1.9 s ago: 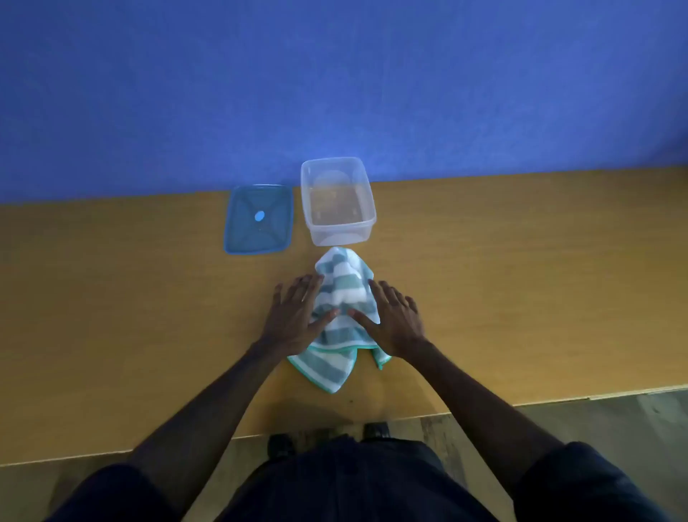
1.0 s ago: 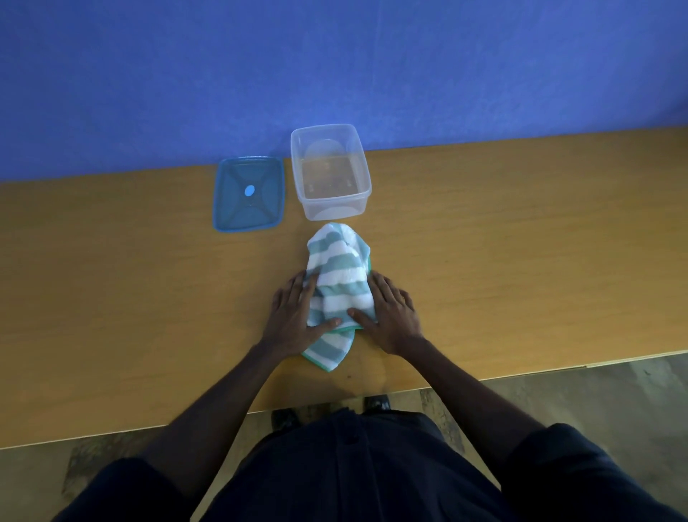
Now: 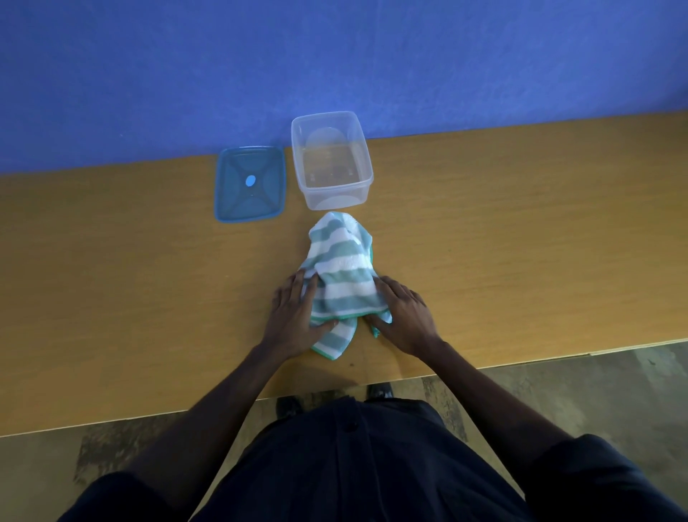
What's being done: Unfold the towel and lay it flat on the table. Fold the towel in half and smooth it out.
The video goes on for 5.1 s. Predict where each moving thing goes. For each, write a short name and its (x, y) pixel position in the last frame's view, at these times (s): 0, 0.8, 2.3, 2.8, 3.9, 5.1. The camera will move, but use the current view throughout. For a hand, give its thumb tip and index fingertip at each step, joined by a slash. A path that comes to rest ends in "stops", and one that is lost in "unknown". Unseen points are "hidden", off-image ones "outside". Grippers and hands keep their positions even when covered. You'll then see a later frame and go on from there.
green and white striped towel: (341, 280) (337, 272) (374, 163) (358, 260) (362, 281) (362, 281)
left hand: (336, 320)/(313, 276) (299, 290)/(303, 266) (194, 143)/(209, 129) (224, 321)/(233, 305) (284, 330)/(267, 293) (349, 263)/(332, 245)
right hand: (369, 316)/(376, 278) (386, 253)/(378, 241) (547, 102)/(525, 89) (463, 299)/(453, 294) (412, 310)/(432, 273) (466, 298)/(492, 278)

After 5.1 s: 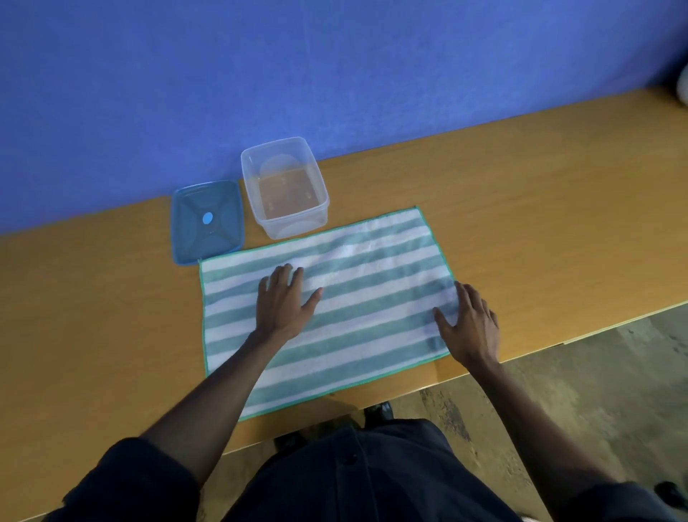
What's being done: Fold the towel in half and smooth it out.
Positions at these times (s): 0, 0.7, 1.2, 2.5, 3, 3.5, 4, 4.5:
green and white striped towel: (328, 307) (319, 274) (353, 294) (264, 313) (268, 318) (267, 319) (261, 322) (263, 324)
left hand: (317, 290)/(298, 273) (448, 240)/(417, 245) (403, 218)/(396, 226) (201, 253)/(201, 261) (198, 266)/(200, 273) (208, 300)/(184, 286) (214, 365)/(195, 343) (206, 400)/(206, 415)
right hand: (437, 308)/(460, 284) (451, 297)/(450, 285) (420, 298)/(419, 285) (223, 368)/(223, 352) (207, 403)/(212, 385) (203, 408)/(218, 390) (307, 355)/(313, 339) (332, 357)/(345, 349)

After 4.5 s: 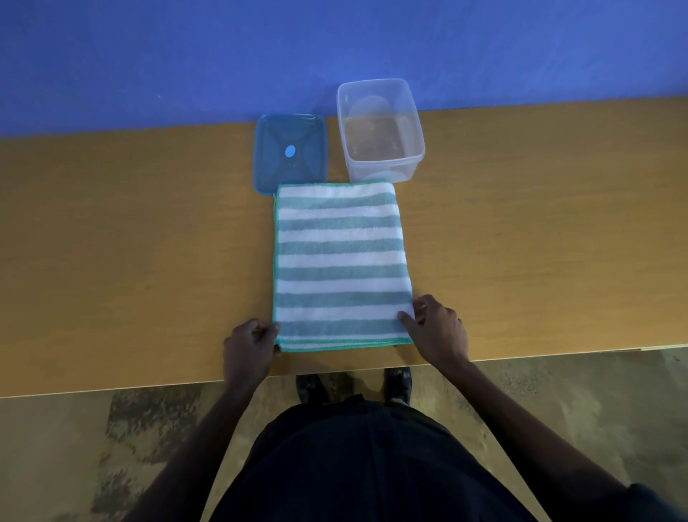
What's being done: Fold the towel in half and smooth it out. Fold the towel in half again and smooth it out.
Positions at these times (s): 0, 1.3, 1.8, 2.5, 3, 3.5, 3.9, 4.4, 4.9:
green and white striped towel: (341, 265) (344, 277) (348, 275) (343, 247) (338, 237) (337, 241) (320, 235) (343, 262) (346, 258)
left hand: (277, 325)/(276, 338) (291, 355)/(290, 354) (277, 336)/(288, 329) (274, 253)/(273, 249) (277, 210)/(269, 224) (280, 215)/(266, 205) (368, 225)/(382, 205) (377, 231)/(397, 220) (369, 206)/(382, 199)
right hand: (401, 311)/(414, 307) (414, 317)/(413, 317) (427, 300)/(418, 307) (404, 236)/(402, 230) (386, 203)/(389, 212) (385, 209)/(403, 213) (388, 235)/(406, 234) (404, 264)/(408, 259) (400, 251)/(409, 243)

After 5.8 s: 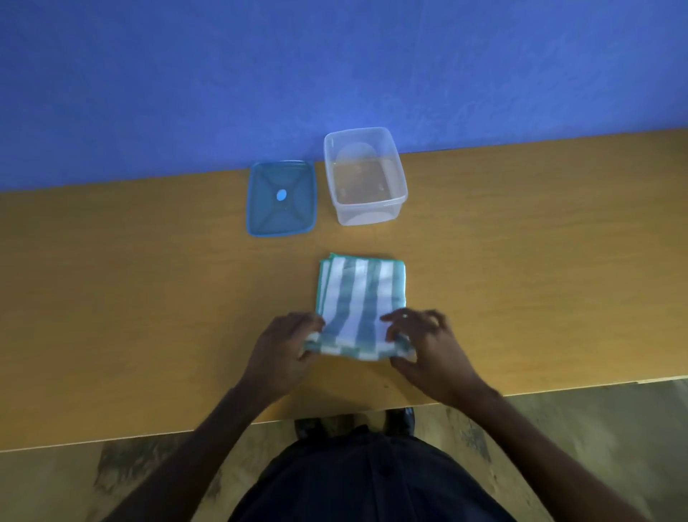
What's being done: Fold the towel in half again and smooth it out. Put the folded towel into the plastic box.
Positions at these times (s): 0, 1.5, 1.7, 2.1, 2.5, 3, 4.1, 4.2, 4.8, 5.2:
green and white striped towel: (361, 306) (360, 300) (360, 300) (360, 300) (365, 257) (373, 159) (364, 151) (370, 255) stops
clear plastic box: (364, 175) (364, 175) (364, 175) (364, 175) (364, 175) (364, 175) (364, 175) (364, 175) (365, 173) (368, 197)
left hand: (309, 350)/(321, 326) (340, 296)/(327, 291) (338, 297)/(315, 298) (332, 290)/(325, 287) (327, 262)/(322, 282) (360, 193)/(345, 186) (356, 175)/(338, 172) (352, 177)/(332, 175) (338, 190)/(332, 197) (338, 217)/(332, 223)
right hand: (393, 357)/(387, 341) (383, 294)/(403, 291) (381, 293)/(407, 280) (386, 282)/(386, 290) (389, 252)/(383, 253) (392, 181)/(396, 165) (382, 169)/(398, 146) (382, 168)/(401, 148) (406, 176)/(404, 176) (412, 201)/(410, 201)

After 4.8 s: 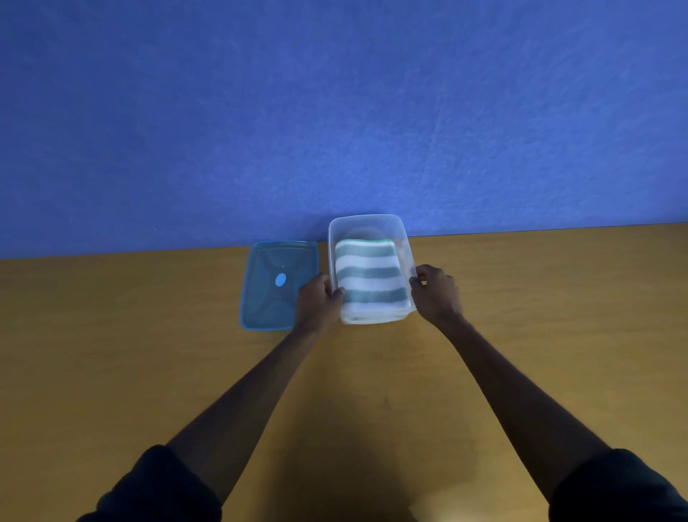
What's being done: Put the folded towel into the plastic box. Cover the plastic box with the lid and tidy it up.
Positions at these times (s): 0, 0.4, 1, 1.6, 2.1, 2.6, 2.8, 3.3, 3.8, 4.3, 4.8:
clear plastic box: (371, 268) (373, 299) (374, 354) (375, 363) stops
blue plastic lid: (279, 282) (279, 282) (279, 282) (279, 282) (280, 282) (278, 280) (281, 269) (271, 264) (312, 272) (352, 320) (376, 338)
left hand: (341, 290)/(334, 296) (339, 325)/(332, 331) (339, 386)/(333, 380) (309, 347)/(306, 348) (313, 324)/(302, 323) (295, 326)/(294, 323) (286, 301)/(281, 304) (248, 304)/(250, 307) (260, 325)/(267, 332) (312, 369)/(300, 352) (340, 398)/(320, 371)
right hand: (416, 279)/(414, 276) (423, 312)/(420, 309) (427, 373)/(425, 362) (419, 361)/(433, 354) (421, 347)/(430, 337) (419, 344)/(426, 334) (418, 345)/(423, 335) (389, 344)/(394, 326) (370, 318)/(358, 317) (407, 358)/(404, 340) (434, 377)/(432, 352)

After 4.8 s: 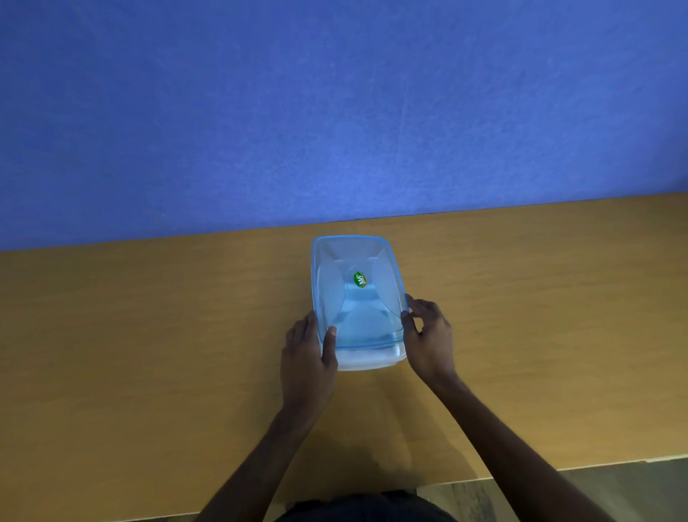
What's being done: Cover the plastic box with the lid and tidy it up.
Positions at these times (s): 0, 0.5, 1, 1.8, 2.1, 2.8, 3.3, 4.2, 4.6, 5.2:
blue plastic lid: (360, 291) (361, 305) stops
left hand: (329, 331)/(312, 314) (333, 342)/(313, 323) (334, 344)/(323, 329) (326, 344)/(319, 336) (326, 347)/(319, 338) (322, 290)/(326, 312) (323, 264)/(321, 262) (322, 264)/(325, 270) (329, 259)/(330, 268) (324, 269)/(322, 279)
right hand: (408, 313)/(407, 294) (407, 326)/(406, 306) (406, 327)/(405, 309) (407, 333)/(404, 326) (406, 338)/(404, 328) (405, 332)/(403, 333) (393, 266)/(395, 262) (388, 255)/(389, 271) (384, 251)/(381, 265) (387, 258)/(388, 268)

